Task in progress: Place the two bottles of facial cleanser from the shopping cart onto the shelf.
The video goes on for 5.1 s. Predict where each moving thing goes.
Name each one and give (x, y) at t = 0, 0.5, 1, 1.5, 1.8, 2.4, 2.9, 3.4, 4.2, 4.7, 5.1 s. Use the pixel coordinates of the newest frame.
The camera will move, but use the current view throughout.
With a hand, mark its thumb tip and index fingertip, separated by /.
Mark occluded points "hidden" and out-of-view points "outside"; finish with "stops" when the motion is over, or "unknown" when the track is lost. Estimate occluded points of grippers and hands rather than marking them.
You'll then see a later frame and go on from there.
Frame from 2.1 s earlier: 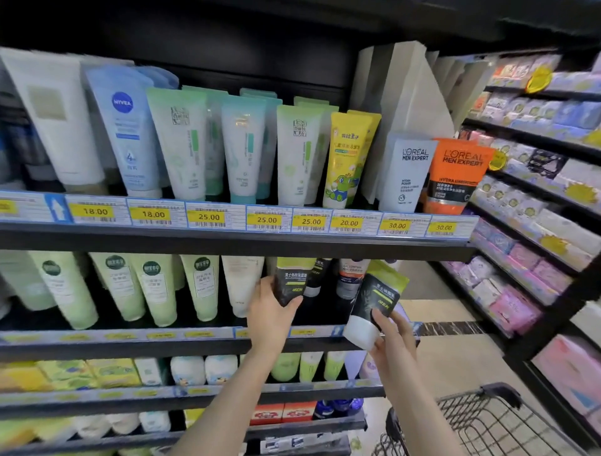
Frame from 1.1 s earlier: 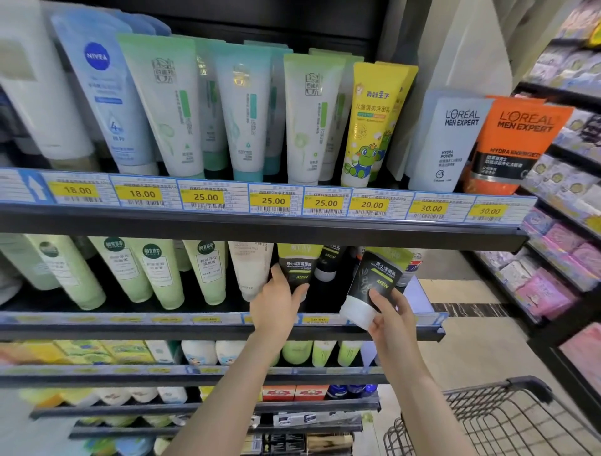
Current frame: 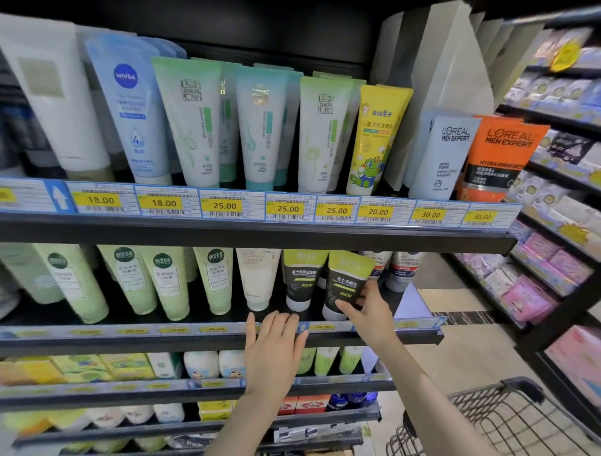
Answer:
left hand: (301, 330)/(292, 323) (301, 330)/(293, 327) (306, 348)/(300, 331) (456, 362)/(442, 351) outside outside outside outside outside outside outside
right hand: (337, 301)/(354, 282) (336, 298)/(355, 277) (362, 306)/(372, 290) (514, 381)/(522, 356) outside outside outside outside outside outside outside

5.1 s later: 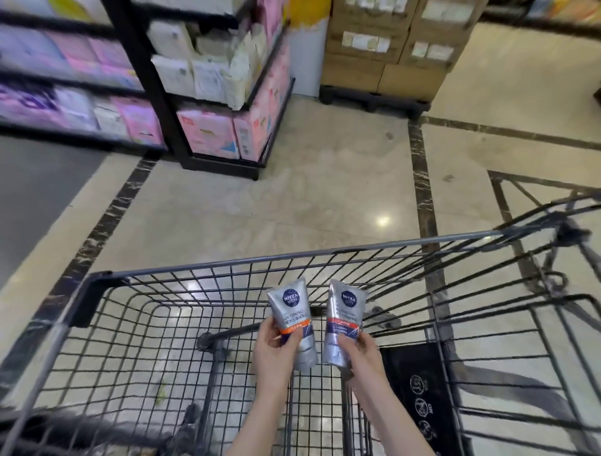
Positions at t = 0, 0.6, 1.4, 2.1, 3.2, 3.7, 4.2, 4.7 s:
silver Nivea Men tube with orange stripe: (295, 322) (264, 309) hidden hidden hidden hidden hidden hidden
silver Nivea Men tube with red and blue band: (344, 322) (365, 268) hidden hidden hidden hidden hidden hidden
left hand: (301, 331)/(282, 312) (278, 319)/(245, 303) unknown
right hand: (333, 339)/(345, 327) (356, 309)/(369, 266) unknown

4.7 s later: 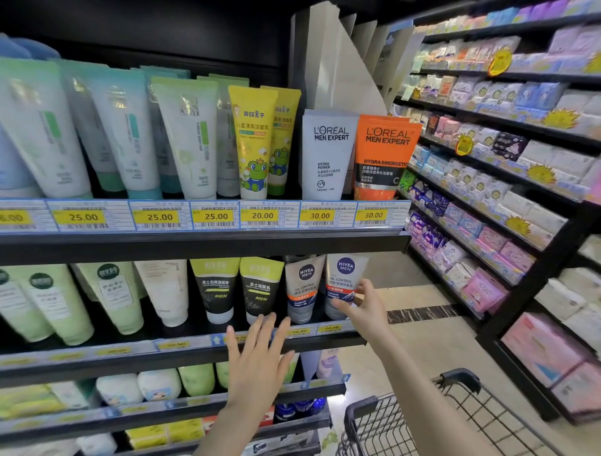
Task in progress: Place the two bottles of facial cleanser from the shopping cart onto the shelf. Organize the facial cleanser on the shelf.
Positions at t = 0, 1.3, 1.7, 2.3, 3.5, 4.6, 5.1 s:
pale blue L'Oreal Men Expert tube: (328, 157) (328, 157) (328, 157) (328, 157) (341, 147) (330, 158) (335, 157)
left hand: (286, 353)/(281, 325) (271, 328)/(268, 307) (310, 242)/(301, 208) (337, 155)/(322, 94) (359, 165)/(331, 96) (341, 180)/(294, 152) (346, 180)/(302, 153)
right hand: (329, 299)/(346, 283) (353, 294)/(360, 271) (385, 251)/(388, 228) (381, 181)/(428, 127) (360, 172)/(416, 118) (366, 182)/(413, 153) (364, 185)/(407, 154)

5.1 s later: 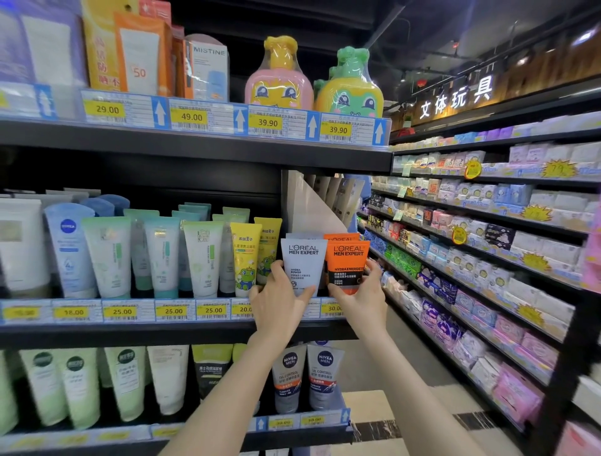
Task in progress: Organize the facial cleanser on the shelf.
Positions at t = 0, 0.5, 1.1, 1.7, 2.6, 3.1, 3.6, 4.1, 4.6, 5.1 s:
yellow children's cleanser tube: (245, 259) (245, 259) (245, 259) (245, 259) (244, 251) (246, 251) (255, 255) (262, 255) (261, 258) (261, 262)
white tube with light green top: (204, 259) (204, 259) (204, 259) (204, 259) (202, 255) (206, 251) (216, 254) (222, 254) stops
left hand: (312, 281)/(281, 261) (286, 212)/(289, 206) (294, 235)/(294, 234) (283, 214)/(292, 207) (210, 264)/(176, 235) (217, 269)/(187, 252) (227, 271)/(198, 257) (231, 271)/(204, 253) (223, 276)/(198, 253) (141, 276)/(124, 258)
right hand: (327, 284)/(359, 261) (328, 285)/(360, 261) (329, 284)/(358, 263) (333, 279)/(369, 256) (234, 269)/(262, 241) (238, 267)/(267, 245) (246, 271)/(272, 249) (252, 273)/(274, 253) (250, 280)/(275, 257) (172, 289)/(196, 259)

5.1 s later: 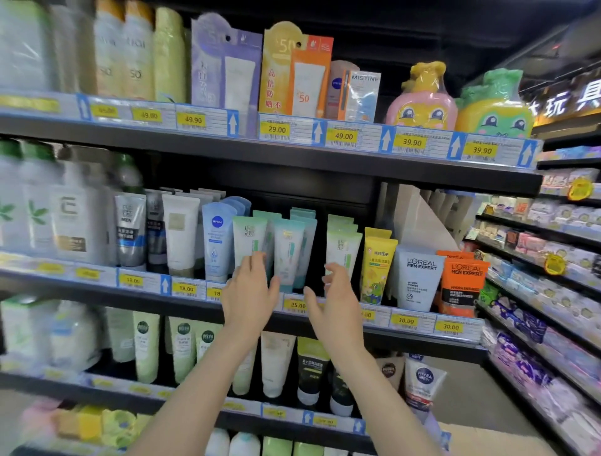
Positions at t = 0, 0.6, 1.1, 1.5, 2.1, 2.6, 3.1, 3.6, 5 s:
white tube with mint green top: (249, 241) (249, 244) (250, 243) (251, 244) (261, 245) (263, 246) (262, 246) (262, 249) (259, 250)
left hand: (276, 270)/(262, 253) (256, 265)/(232, 240) (253, 263)/(232, 240) (256, 264)/(233, 242) (265, 264)/(246, 242) (266, 264)/(247, 242) (265, 264)/(245, 240) (262, 268)/(242, 242) (303, 268)/(280, 241)
right hand: (307, 285)/(324, 261) (274, 265)/(307, 242) (276, 265)/(306, 248) (280, 267)/(314, 247) (282, 270)/(314, 248) (285, 270)/(319, 246) (285, 272)/(317, 249) (285, 272)/(320, 246) (326, 274)/(360, 253)

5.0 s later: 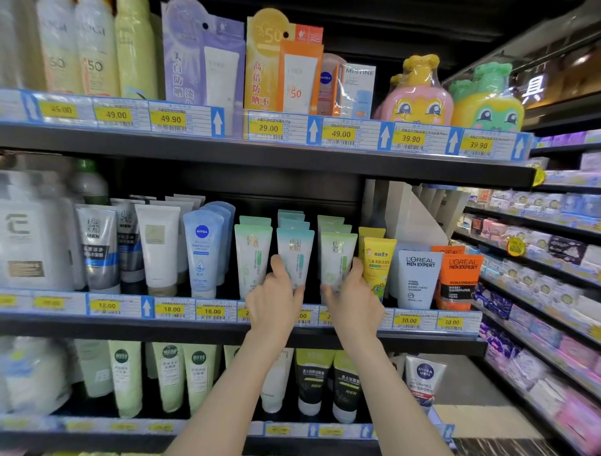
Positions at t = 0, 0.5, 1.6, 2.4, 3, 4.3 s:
light blue Nivea tube: (203, 253) (203, 253) (202, 245) (208, 244) (206, 247) (173, 250)
left hand: (300, 275)/(274, 249) (298, 277)/(273, 254) (165, 267)/(136, 236) (171, 265)/(142, 240) (170, 271)/(139, 242) (114, 260)/(82, 236)
right hand: (326, 280)/(359, 255) (328, 285)/(359, 258) (183, 269)/(217, 235) (191, 268)/(229, 241) (189, 273)/(228, 243) (140, 269)/(183, 239)

